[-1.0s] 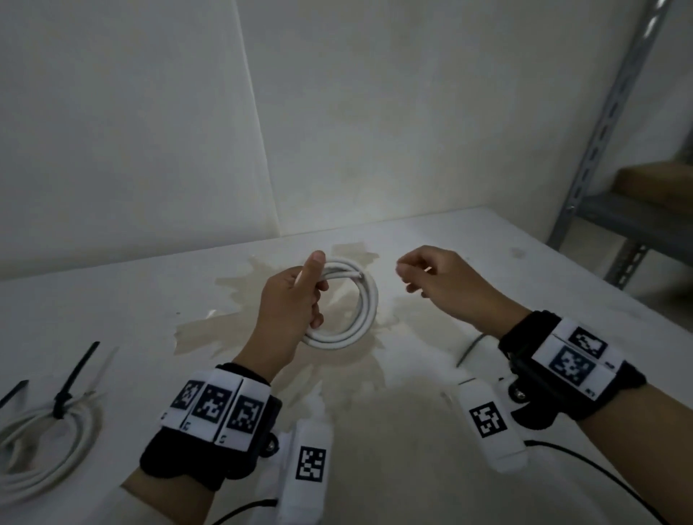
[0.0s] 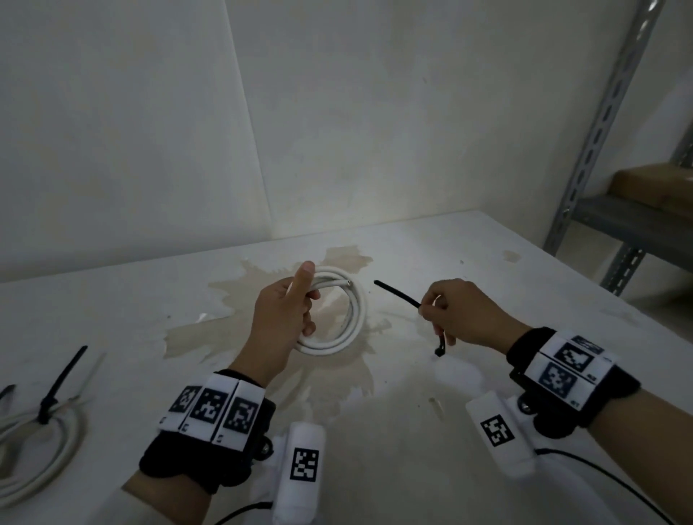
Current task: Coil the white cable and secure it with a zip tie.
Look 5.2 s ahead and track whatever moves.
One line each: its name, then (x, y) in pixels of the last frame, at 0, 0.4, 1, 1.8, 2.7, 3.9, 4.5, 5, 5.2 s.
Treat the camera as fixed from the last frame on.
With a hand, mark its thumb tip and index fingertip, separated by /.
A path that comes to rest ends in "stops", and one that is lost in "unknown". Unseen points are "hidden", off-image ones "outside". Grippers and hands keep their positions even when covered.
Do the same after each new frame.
coiled white cable: (328, 311) (276, 315) (224, 319) (222, 318) (228, 320) (234, 326) (231, 331) (223, 355) (233, 355)
black zip tie: (418, 305) (351, 261) (239, 303) (181, 311) (194, 294) (204, 307) (184, 293) (198, 326) (205, 288)
left hand: (308, 261)/(317, 298) (254, 266)/(265, 303) (193, 270)/(213, 307) (190, 266)/(209, 306) (196, 264)/(227, 280) (203, 272)/(226, 297) (203, 275)/(227, 295) (222, 292)/(228, 321) (234, 291)/(247, 304)
right hand: (420, 306)/(424, 314) (349, 272)/(351, 255) (264, 277)/(263, 285) (211, 326)/(209, 320) (211, 301)/(205, 315) (216, 288)/(221, 305) (210, 275)/(237, 263) (209, 272)/(208, 291) (222, 225)/(221, 249)

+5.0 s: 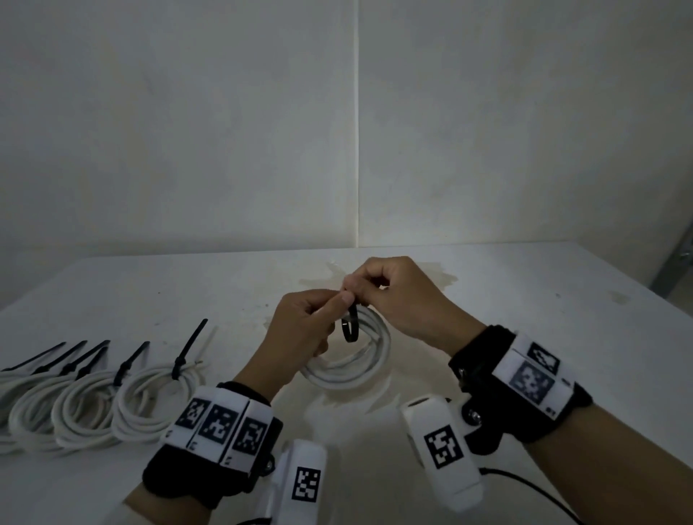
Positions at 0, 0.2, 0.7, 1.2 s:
coiled white cable: (346, 349) (355, 350) (358, 347) (304, 333)
black zip tie: (351, 318) (363, 286) (361, 271) (297, 265)
left hand: (347, 291)/(357, 318) (358, 292)/(369, 305) (357, 285)/(364, 304) (297, 267)/(300, 300)
right hand: (342, 271)/(340, 288) (361, 231)/(359, 253) (341, 250)/(358, 267) (317, 259)/(302, 288)

